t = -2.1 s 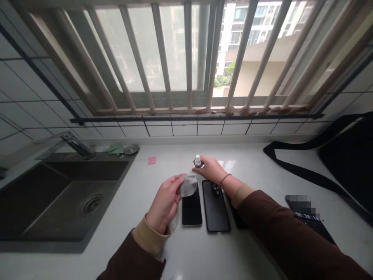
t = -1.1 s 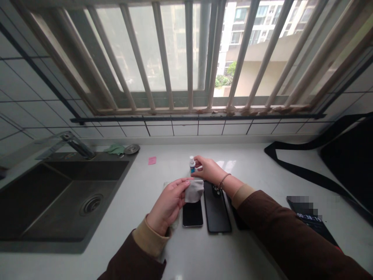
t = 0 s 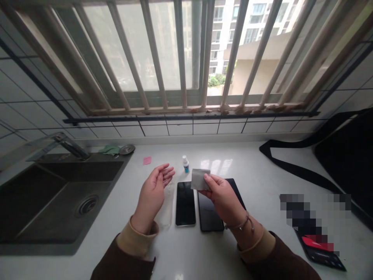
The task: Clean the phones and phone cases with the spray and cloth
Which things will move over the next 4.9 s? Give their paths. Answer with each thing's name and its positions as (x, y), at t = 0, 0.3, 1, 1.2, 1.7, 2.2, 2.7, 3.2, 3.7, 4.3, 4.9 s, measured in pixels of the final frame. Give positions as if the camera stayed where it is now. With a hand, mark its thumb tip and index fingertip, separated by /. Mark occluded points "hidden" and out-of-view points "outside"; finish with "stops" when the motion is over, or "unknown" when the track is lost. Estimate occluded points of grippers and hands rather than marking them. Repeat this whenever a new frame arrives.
gray cleaning cloth: (200, 179) (204, 176) (202, 178) (195, 183) (203, 177) (205, 175) (196, 181) (190, 186) (186, 189) (184, 206) (188, 183)
clear phone case: (166, 207) (166, 204) (172, 191) (180, 196) (182, 193) (186, 196) (201, 213) (195, 209) (192, 204) (183, 193) (193, 205)
left hand: (163, 171)/(169, 166) (158, 182)/(151, 185) (166, 176)/(168, 179) (182, 181)/(179, 188) (181, 183)/(182, 171) (174, 173)/(187, 171) (190, 183)/(203, 183) (186, 182)/(203, 184) (183, 180)/(193, 174) (171, 175)/(180, 170) (186, 178)/(198, 178)
right hand: (204, 174)/(195, 176) (209, 170)/(204, 172) (206, 173)/(201, 174) (201, 176)/(194, 178) (207, 173)/(203, 172) (208, 172)/(204, 173) (200, 185)/(193, 177) (195, 191)/(186, 185) (193, 196)/(185, 193) (188, 204)/(184, 208) (198, 191)/(186, 180)

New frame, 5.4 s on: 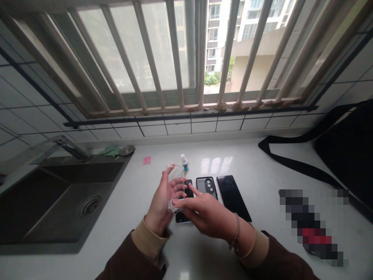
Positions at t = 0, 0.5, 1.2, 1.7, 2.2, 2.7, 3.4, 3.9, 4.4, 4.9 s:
gray cleaning cloth: (174, 206) (194, 180) (186, 190) (185, 180) (178, 206) (202, 174) (184, 205) (199, 183) (193, 191) (206, 170)
clear phone case: (177, 188) (188, 201) (175, 186) (185, 195) (170, 185) (188, 194) (175, 186) (182, 186) (177, 192) (180, 197)
left hand: (167, 170)/(174, 166) (184, 176)/(195, 173) (165, 170)/(172, 165) (179, 174)/(185, 168) (159, 169)/(167, 164) (183, 178)/(187, 170) (172, 172)/(176, 172) (169, 174)/(174, 174) (172, 170)/(175, 175) (179, 175)/(187, 173)
right hand: (183, 211)/(172, 211) (200, 186)/(190, 172) (195, 186)/(187, 187) (193, 189)/(183, 181) (186, 208)/(177, 209) (207, 173)/(200, 172) (189, 203)/(183, 208) (202, 175)/(198, 177) (192, 182)/(190, 184) (208, 173)/(203, 167)

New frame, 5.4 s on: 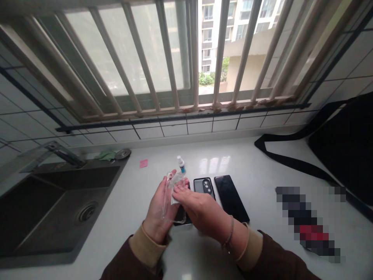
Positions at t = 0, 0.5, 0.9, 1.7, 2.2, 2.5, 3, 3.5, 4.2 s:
gray cleaning cloth: (177, 194) (179, 216) (191, 182) (168, 225) (175, 200) (167, 220) (200, 180) (193, 184) (191, 183)
clear phone case: (175, 197) (170, 197) (179, 210) (168, 196) (175, 200) (176, 201) (176, 202) (177, 212) (181, 205)
left hand: (171, 178)/(178, 172) (167, 176)/(172, 174) (183, 182)/(191, 186) (164, 173)/(169, 176) (174, 178)/(172, 178) unknown
right hand: (184, 204)/(171, 196) (181, 209)/(172, 211) (199, 183)/(191, 172) (175, 223)/(163, 223) (185, 204)/(172, 197) (179, 222)/(163, 232) (203, 174)/(196, 171) (195, 186)/(187, 179) (194, 181)/(188, 174)

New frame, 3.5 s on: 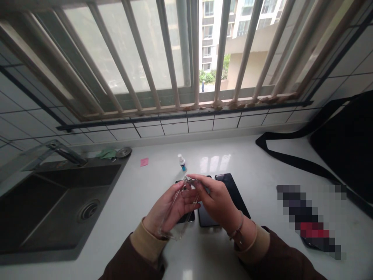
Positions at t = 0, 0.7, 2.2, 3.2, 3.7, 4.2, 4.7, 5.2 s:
gray cleaning cloth: (194, 182) (192, 181) (184, 195) (186, 187) (195, 181) (191, 182) (187, 179) (177, 196)
clear phone case: (178, 210) (182, 203) (177, 188) (166, 180) (165, 180) (187, 212) (182, 207) (172, 192)
left hand: (184, 182)/(195, 186) (178, 178)/(180, 180) (164, 170)/(170, 171) (168, 180)/(148, 165) (156, 172)/(155, 169) (193, 194)/(193, 178) (188, 184)/(191, 180) (170, 178)/(169, 174)
right hand: (196, 184)/(187, 177) (195, 179)/(189, 172) (185, 190)/(182, 194) (188, 185)/(182, 185) (198, 177)/(193, 177) (196, 184)/(187, 178) (197, 186)/(184, 177) (187, 201)/(172, 198)

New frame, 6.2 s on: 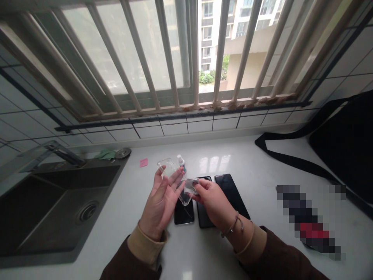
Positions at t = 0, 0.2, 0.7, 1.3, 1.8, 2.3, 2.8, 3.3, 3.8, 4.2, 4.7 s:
gray cleaning cloth: (191, 186) (190, 186) (189, 195) (186, 181) (187, 182) (181, 202) (183, 188) (184, 184) (199, 173) (184, 192) (188, 199)
clear phone case: (175, 182) (175, 181) (162, 175) (190, 202) (190, 204) (180, 188) (185, 197) (183, 191) (181, 188) (176, 184) (177, 184)
left hand: (168, 175)/(166, 167) (174, 180)/(164, 168) (158, 172)/(154, 166) (185, 184)/(186, 171) (187, 184)/(189, 173) (170, 175)/(169, 164) (180, 180)/(179, 167) (179, 180)/(173, 167) (174, 177)/(169, 164) (170, 175)/(161, 163) (173, 176)/(163, 164)
right hand: (190, 182)/(188, 186) (190, 183)/(187, 184) (191, 186)/(187, 189) (194, 190)/(182, 180) (195, 190)/(185, 184) (188, 201)/(178, 203) (191, 194)/(178, 187) (192, 192)/(179, 187) (203, 177)/(195, 173) (191, 193)/(182, 195) (188, 192)/(183, 195)

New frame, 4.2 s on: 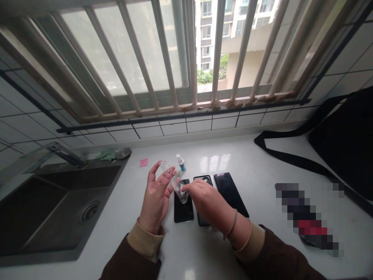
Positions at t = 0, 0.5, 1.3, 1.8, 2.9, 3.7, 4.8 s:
gray cleaning cloth: (183, 191) (186, 197) (194, 181) (192, 181) (182, 201) (195, 184) (183, 219)
clear phone case: (175, 183) (176, 183) (191, 203) (184, 196) (177, 187) (161, 194) (163, 212)
left hand: (168, 174)/(160, 163) (171, 175)/(161, 164) (190, 191)/(188, 172) (180, 179)/(184, 171) (172, 176)/(168, 165) (158, 185)/(159, 180) (169, 181)/(173, 176)
right hand: (190, 191)/(181, 194) (187, 191)/(182, 194) (198, 174)/(192, 173) (195, 185)/(186, 183) (188, 200)/(179, 203) (199, 178)/(193, 179) (186, 219)/(179, 220)

